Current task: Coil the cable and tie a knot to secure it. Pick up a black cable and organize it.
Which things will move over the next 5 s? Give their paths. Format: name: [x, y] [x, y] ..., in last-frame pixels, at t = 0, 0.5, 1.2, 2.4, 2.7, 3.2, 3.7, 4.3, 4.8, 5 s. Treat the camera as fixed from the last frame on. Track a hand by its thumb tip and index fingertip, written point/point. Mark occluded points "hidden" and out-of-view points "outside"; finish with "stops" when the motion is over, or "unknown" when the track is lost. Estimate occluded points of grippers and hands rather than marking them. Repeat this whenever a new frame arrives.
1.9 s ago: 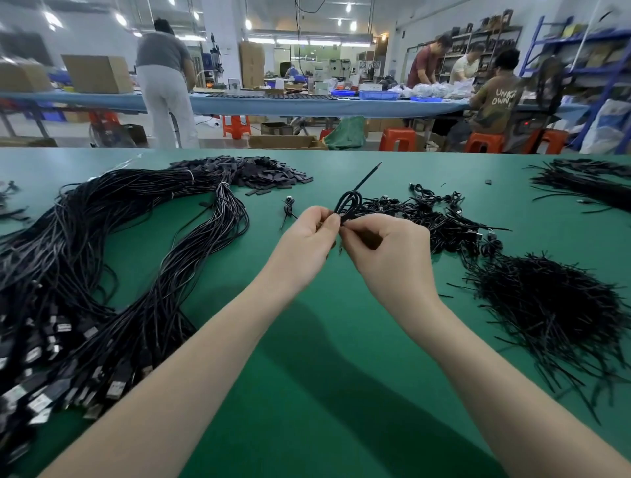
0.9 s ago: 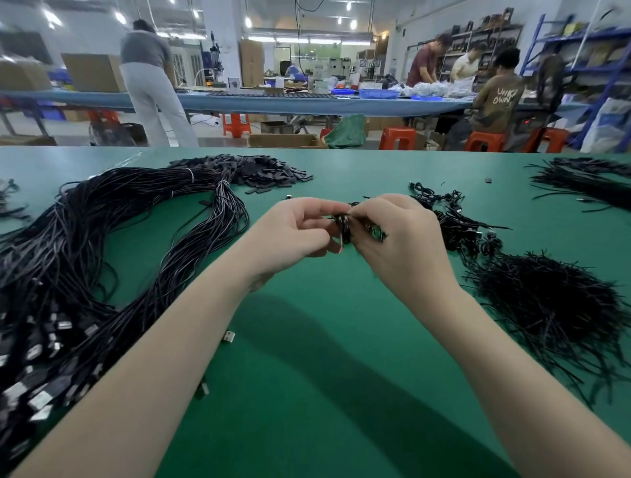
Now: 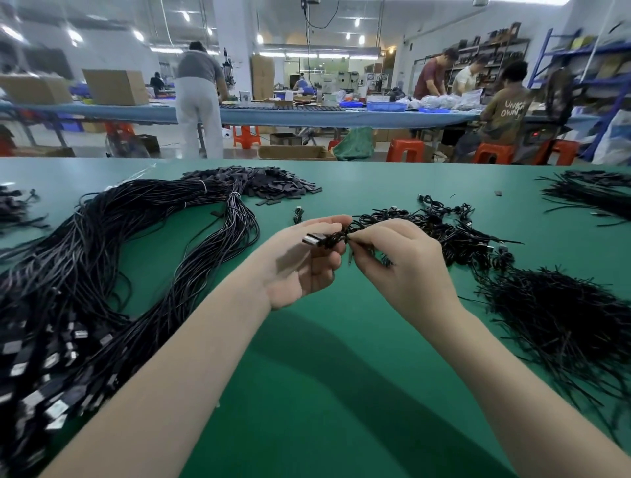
black USB cable: [335, 238] [354, 235] [334, 233] hidden hidden hidden hidden hidden hidden hidden
black USB cable: hidden hidden hidden hidden [222, 185] [383, 302] [321, 252] [287, 233] [302, 214] [268, 204]
left hand: [342, 228]/[355, 221] [351, 248]/[364, 220] [352, 214]/[335, 236] [177, 255]/[167, 276] [224, 158]/[236, 174] [319, 240]/[318, 239] [242, 147]/[284, 167] [252, 139]/[306, 144] [294, 173]/[334, 188] [265, 135]/[291, 165]
right hand: [359, 242]/[358, 239] [364, 244]/[359, 242] [353, 243]/[351, 245] [354, 291]/[357, 278] [332, 266]/[336, 227] [359, 223]/[359, 227] [328, 251]/[309, 270] [309, 271]/[295, 300] [325, 240]/[309, 262] [325, 274]/[334, 304]

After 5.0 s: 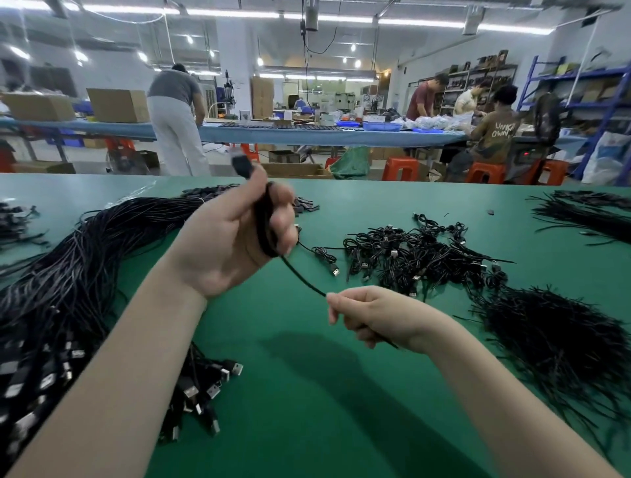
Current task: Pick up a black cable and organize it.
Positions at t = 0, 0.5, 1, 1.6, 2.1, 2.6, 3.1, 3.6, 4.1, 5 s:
black USB cable: [268, 229] [303, 227] [317, 264] [330, 260] [352, 292] [396, 338] [327, 232] [362, 289] [371, 302] [371, 256]
black twist tie: [438, 326] [438, 326] [438, 326] [438, 326] [438, 326] [432, 323] [427, 321] [364, 302] [368, 301] [377, 270]
left hand: [267, 166]/[291, 195] [297, 188]/[338, 199] [324, 221]/[337, 241] [335, 225]/[352, 247] [334, 277]/[335, 257] [368, 339]/[371, 338] [320, 241]/[312, 264] [359, 294]/[336, 306] [369, 305]/[344, 312] [373, 270]/[359, 292]
right hand: [323, 295]/[332, 325] [306, 268]/[295, 292] [330, 259]/[325, 266] [314, 268]/[325, 293] [355, 301]/[371, 320] [392, 344]/[397, 324] [431, 325]/[441, 326] [373, 306]/[373, 302] [379, 297]/[375, 296] [389, 267]/[376, 260]

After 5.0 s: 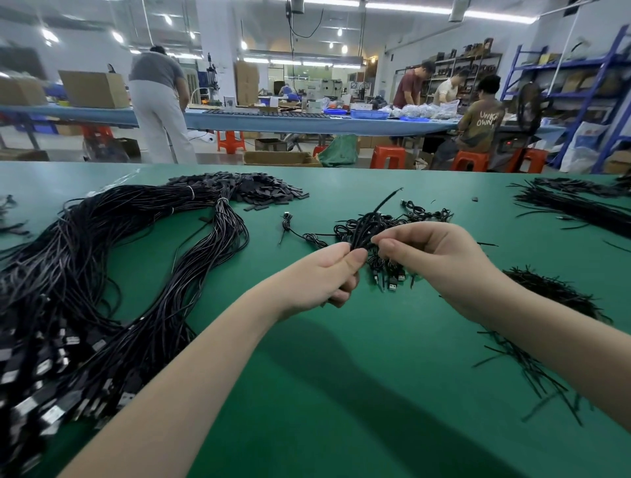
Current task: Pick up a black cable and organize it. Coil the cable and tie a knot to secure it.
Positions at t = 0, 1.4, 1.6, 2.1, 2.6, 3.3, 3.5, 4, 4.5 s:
black USB cable: [364, 235] [319, 220] [324, 219] [332, 224] [330, 227] [331, 244] [337, 235] [318, 240] [341, 232]
black twist tie: [371, 246] [319, 232] [322, 230] [329, 234] [335, 231] [336, 229] [334, 231] [327, 235] hidden
left hand: [366, 249]/[352, 270] [313, 224]/[314, 232] [315, 222]/[318, 227] [321, 228]/[325, 235] [330, 224]/[333, 254] [315, 226]/[337, 225] [330, 245]/[339, 222] [327, 216]/[315, 214] [327, 243]/[340, 216]
right hand: [382, 244]/[369, 238] [322, 236]/[347, 234] [331, 225]/[334, 226] [325, 240]/[323, 246] [338, 230]/[337, 240] [342, 225]/[342, 232] [353, 231]/[349, 228] [334, 237]/[329, 238] [350, 239]/[334, 222]

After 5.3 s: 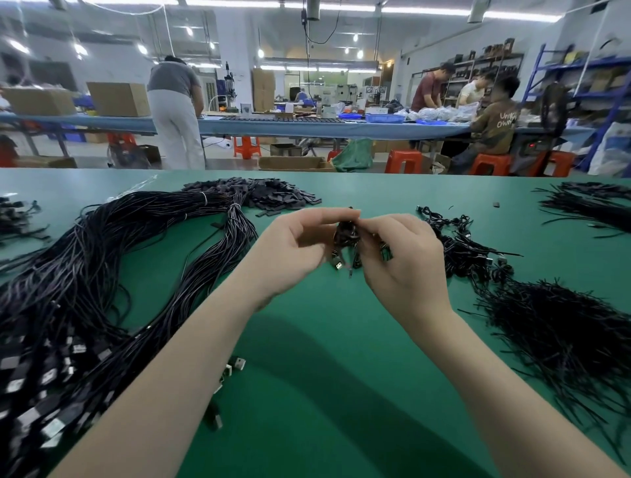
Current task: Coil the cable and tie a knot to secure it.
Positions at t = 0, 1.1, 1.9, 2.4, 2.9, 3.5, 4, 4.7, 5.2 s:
black USB cable: [346, 235] [426, 274] [426, 274] [426, 274] hidden hidden hidden hidden hidden
black USB cable: hidden hidden [172, 289] [218, 165] [331, 245] [430, 312] [376, 317] [300, 256] [276, 202]
left hand: [326, 247]/[361, 214] [204, 299]/[181, 294] [173, 276]/[157, 285] [155, 152]/[167, 156] [329, 251]/[329, 252] [253, 163]/[284, 172] [249, 147]/[260, 164] [269, 162]/[282, 197] [260, 147]/[311, 151]
right hand: [367, 228]/[360, 224] [362, 276]/[367, 257] [342, 301]/[338, 296] [342, 303]/[337, 297] [333, 241]/[338, 248] [347, 224]/[340, 246] [315, 289]/[307, 313] [333, 261]/[347, 289] [312, 278]/[303, 299]

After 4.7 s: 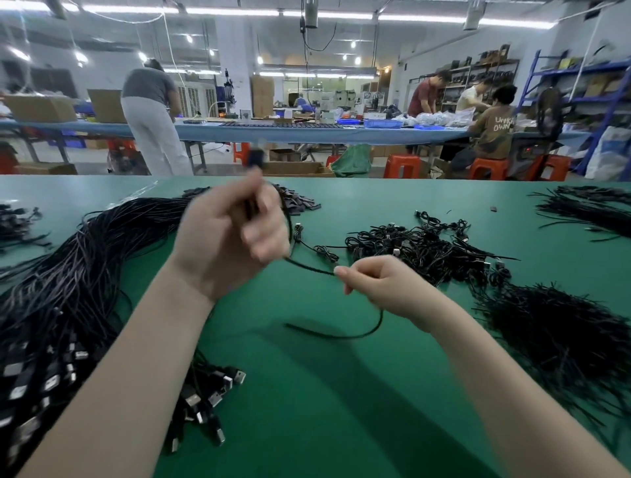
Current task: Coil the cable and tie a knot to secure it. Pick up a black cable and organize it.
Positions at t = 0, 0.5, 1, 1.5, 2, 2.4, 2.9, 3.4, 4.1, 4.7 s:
black USB cable: [301, 264] [277, 211] [298, 231] [316, 251] [324, 256] [327, 245] [370, 309] [378, 380] [377, 383] [357, 239]
left hand: [270, 173]/[283, 208] [261, 159]/[311, 163] [292, 191]/[329, 199] [314, 207]/[325, 227] [326, 213]/[344, 226] [331, 221]/[353, 229] [366, 305]/[385, 280] [388, 405]/[360, 386] [392, 366]/[390, 393] [352, 241]/[355, 263]
right hand: [333, 268]/[347, 296] [312, 285]/[304, 306] [306, 260]/[297, 281] [333, 244]/[325, 257] [334, 238]/[317, 260] [321, 254]/[320, 255] [364, 307]/[372, 320] [387, 381]/[393, 382] [419, 359]/[419, 364] [522, 314]/[553, 321]

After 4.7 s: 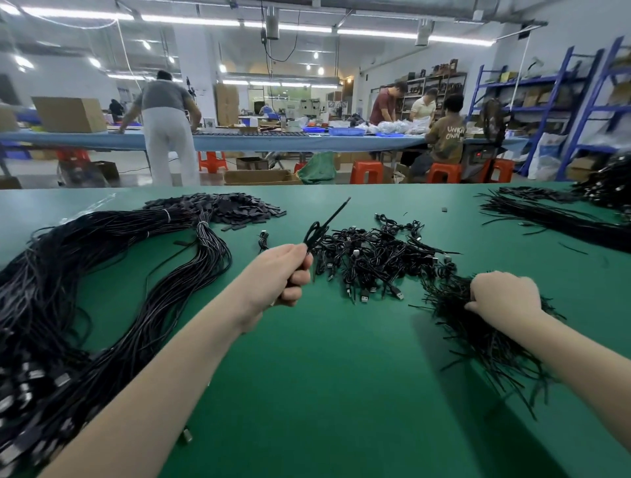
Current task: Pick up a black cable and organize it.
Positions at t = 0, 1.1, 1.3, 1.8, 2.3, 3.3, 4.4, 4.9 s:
black USB cable: [312, 241] [301, 238] [304, 240] [310, 244] [321, 270] [352, 283] [312, 247] [309, 267]
black twist tie: hidden hidden hidden [454, 274] [321, 272] [343, 314] [312, 262] [314, 264]
left hand: [308, 244]/[310, 264] [293, 239]/[291, 264] [298, 240]/[293, 267] [308, 248]/[303, 275] [330, 273]/[308, 288] [346, 292]/[327, 306] [307, 253]/[311, 258] [312, 260]/[321, 301]
right hand: [464, 301]/[487, 305] [463, 293]/[475, 295] [461, 300]/[472, 299] [452, 274]/[458, 275] [330, 272]/[328, 269] [341, 277]/[343, 274] [310, 264]/[311, 267] [321, 260]/[318, 266]

